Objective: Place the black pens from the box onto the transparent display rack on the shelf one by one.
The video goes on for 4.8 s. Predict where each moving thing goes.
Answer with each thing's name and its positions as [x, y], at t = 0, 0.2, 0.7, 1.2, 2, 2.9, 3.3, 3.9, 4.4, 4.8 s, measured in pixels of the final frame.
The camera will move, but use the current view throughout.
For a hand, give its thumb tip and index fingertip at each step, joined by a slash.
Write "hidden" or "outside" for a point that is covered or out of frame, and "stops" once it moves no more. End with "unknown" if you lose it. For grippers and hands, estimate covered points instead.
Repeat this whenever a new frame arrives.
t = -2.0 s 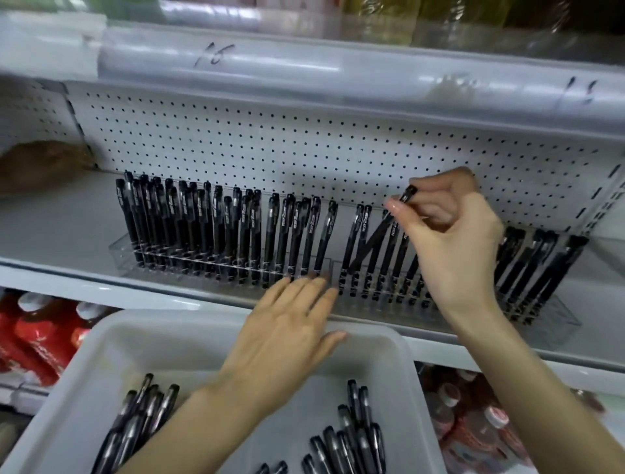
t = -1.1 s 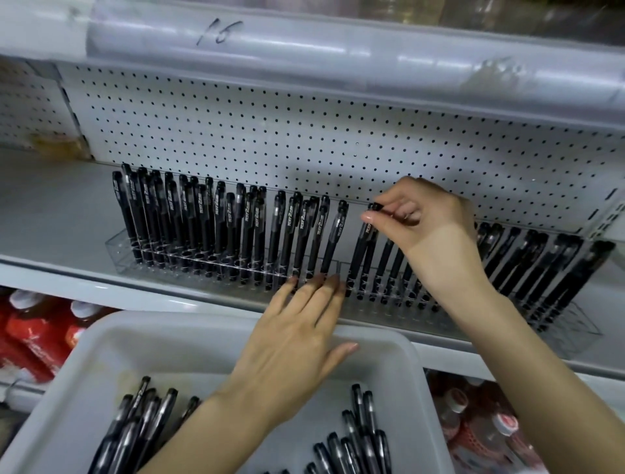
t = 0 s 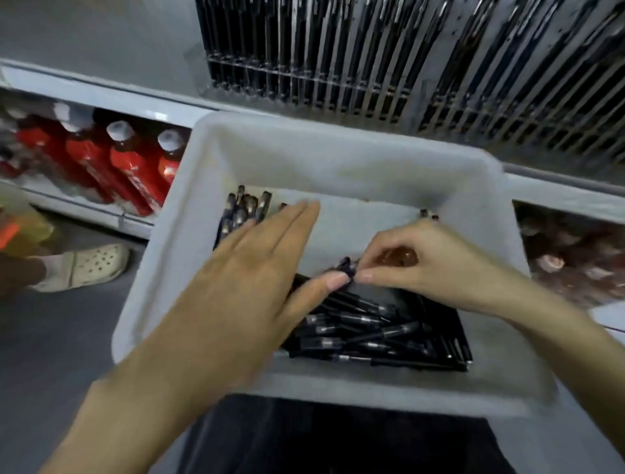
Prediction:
black pen: hidden [338, 298] [351, 256] [432, 140] [527, 9] [475, 67] stops
black pen: hidden hidden hidden hidden hidden hidden [332, 329] [345, 328] [401, 223] [503, 121]
left hand: [345, 271]/[320, 200] [323, 312]/[305, 247] [331, 269]/[316, 224] [414, 163]/[423, 147] [434, 138]/[411, 114] [384, 171]/[369, 118] [323, 322]/[306, 293] [335, 311]/[311, 286] [402, 238]/[410, 170] [460, 165]/[470, 153]
right hand: [348, 282]/[354, 278] [345, 315]/[356, 306] [360, 263]/[362, 268] [500, 100]/[477, 83] outside [412, 187]/[412, 178] [359, 338]/[364, 315] [359, 334]/[370, 330] [434, 217]/[431, 208] [534, 83]/[540, 47]

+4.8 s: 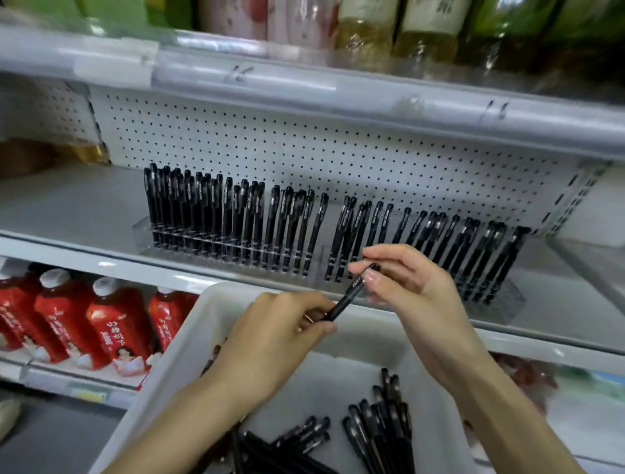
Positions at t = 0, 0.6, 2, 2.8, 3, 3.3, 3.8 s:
black pen: [347, 298] [383, 215] [359, 244] stops
black pen: hidden hidden hidden [231, 436] [231, 436] [232, 433] [315, 332]
left hand: [335, 323]/[342, 312] [336, 293]/[319, 272] [337, 295]/[320, 259] [205, 387]/[186, 317] [208, 386]/[188, 317] [206, 387]/[189, 316] [247, 341]/[226, 273]
right hand: [361, 274]/[358, 253] [391, 190]/[414, 173] [375, 220]/[377, 203] [258, 397]/[255, 380] [257, 396]/[253, 379] [256, 394]/[260, 389] [327, 318]/[326, 303]

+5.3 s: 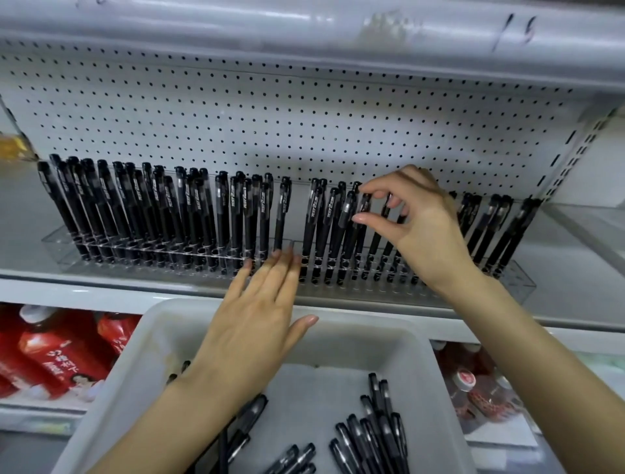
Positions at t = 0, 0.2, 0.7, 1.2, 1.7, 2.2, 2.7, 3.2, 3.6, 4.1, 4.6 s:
black pen: outside outside outside [194, 468] [211, 414] [326, 335] [402, 218] [383, 215] [363, 236] hidden hidden
left hand: [311, 312]/[288, 265] [307, 313]/[284, 265] [169, 391]/[157, 304] [176, 391]/[162, 306] [182, 382]/[164, 307] [283, 319]/[270, 274] [313, 296]/[290, 268] [311, 301]/[287, 273] [310, 303]/[289, 273] [290, 305]/[269, 245] [157, 407]/[141, 319]
right hand: [356, 217]/[361, 191] [359, 213]/[365, 182] [235, 408]/[234, 388] [242, 415]/[239, 403] [275, 369]/[272, 372] [365, 291]/[356, 277] [413, 164]/[440, 151] [387, 172]/[408, 165] [374, 192]/[380, 190] [317, 238]/[321, 233] [257, 419]/[255, 403]

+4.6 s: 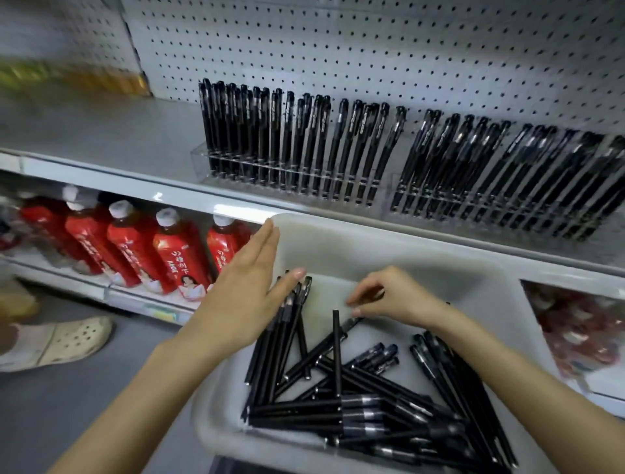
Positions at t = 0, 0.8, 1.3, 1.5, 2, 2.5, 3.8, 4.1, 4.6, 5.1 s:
black pen: [320, 349] [352, 308] [486, 174] [525, 149] [524, 144] [484, 173] hidden hidden hidden hidden
black pen: [338, 359] [338, 359] [338, 359] [338, 359] [338, 359] [338, 359] [356, 364] [355, 314] [377, 266] [411, 213]
left hand: [302, 270]/[277, 215] [330, 250]/[306, 195] [437, 202]/[412, 168] [424, 219]/[399, 191] [429, 212]/[405, 183] [437, 225]/[406, 181] [296, 267]/[268, 218] [298, 261]/[274, 219] [388, 271]/[387, 265] [433, 219]/[429, 215]
right hand: [349, 314]/[346, 303] [393, 287]/[397, 285] [555, 158]/[543, 145] [589, 108]/[584, 96] [547, 105]/[570, 82] [492, 142]/[506, 125] [353, 320]/[355, 320] [361, 264]/[361, 265] [385, 197]/[385, 198] [446, 246]/[418, 268]

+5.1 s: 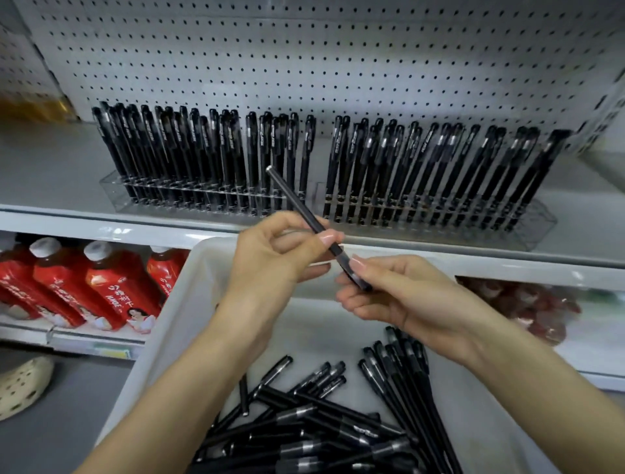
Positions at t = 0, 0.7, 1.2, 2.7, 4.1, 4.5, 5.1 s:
black pen: [318, 228] [432, 200] [454, 142] hidden hidden hidden hidden
black pen: [251, 396] [251, 396] [251, 396] [251, 396] [275, 391] [301, 346] [469, 157]
left hand: [335, 234]/[331, 230] [400, 227]/[393, 222] [389, 236]/[363, 216] [270, 256]/[255, 221] [229, 295]/[203, 247] [233, 295]/[207, 245] [407, 237]/[382, 218]
right hand: [350, 262]/[332, 285] [457, 179]/[455, 167] [459, 117]/[490, 91] [343, 269]/[342, 254] [302, 369]/[304, 355] [321, 317]/[325, 307] [527, 101]/[540, 77]

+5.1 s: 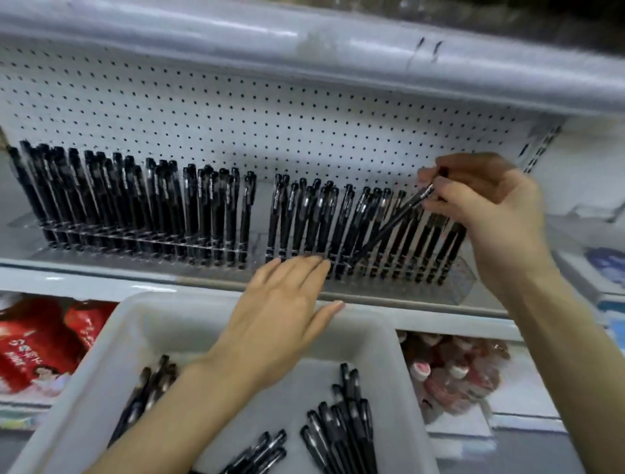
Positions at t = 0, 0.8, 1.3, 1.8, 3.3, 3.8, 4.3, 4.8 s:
black pen: [393, 223] [377, 231] [370, 237] hidden hidden hidden hidden hidden
black pen: hidden hidden hidden [182, 445] [312, 289] [410, 206] [400, 204] [386, 218]
left hand: [338, 297]/[319, 273] [350, 306]/[317, 266] [353, 312]/[320, 264] [330, 292]/[316, 240] [262, 293]/[260, 278] [343, 296]/[334, 277] [358, 303]/[338, 271] [365, 317]/[341, 270]
right hand: [435, 181]/[441, 163] [381, 195]/[385, 186] [377, 204]/[374, 189] [367, 200]/[368, 183] [353, 255]/[347, 247] [433, 178]/[438, 170] [410, 179]/[426, 173] [391, 196]/[416, 179]

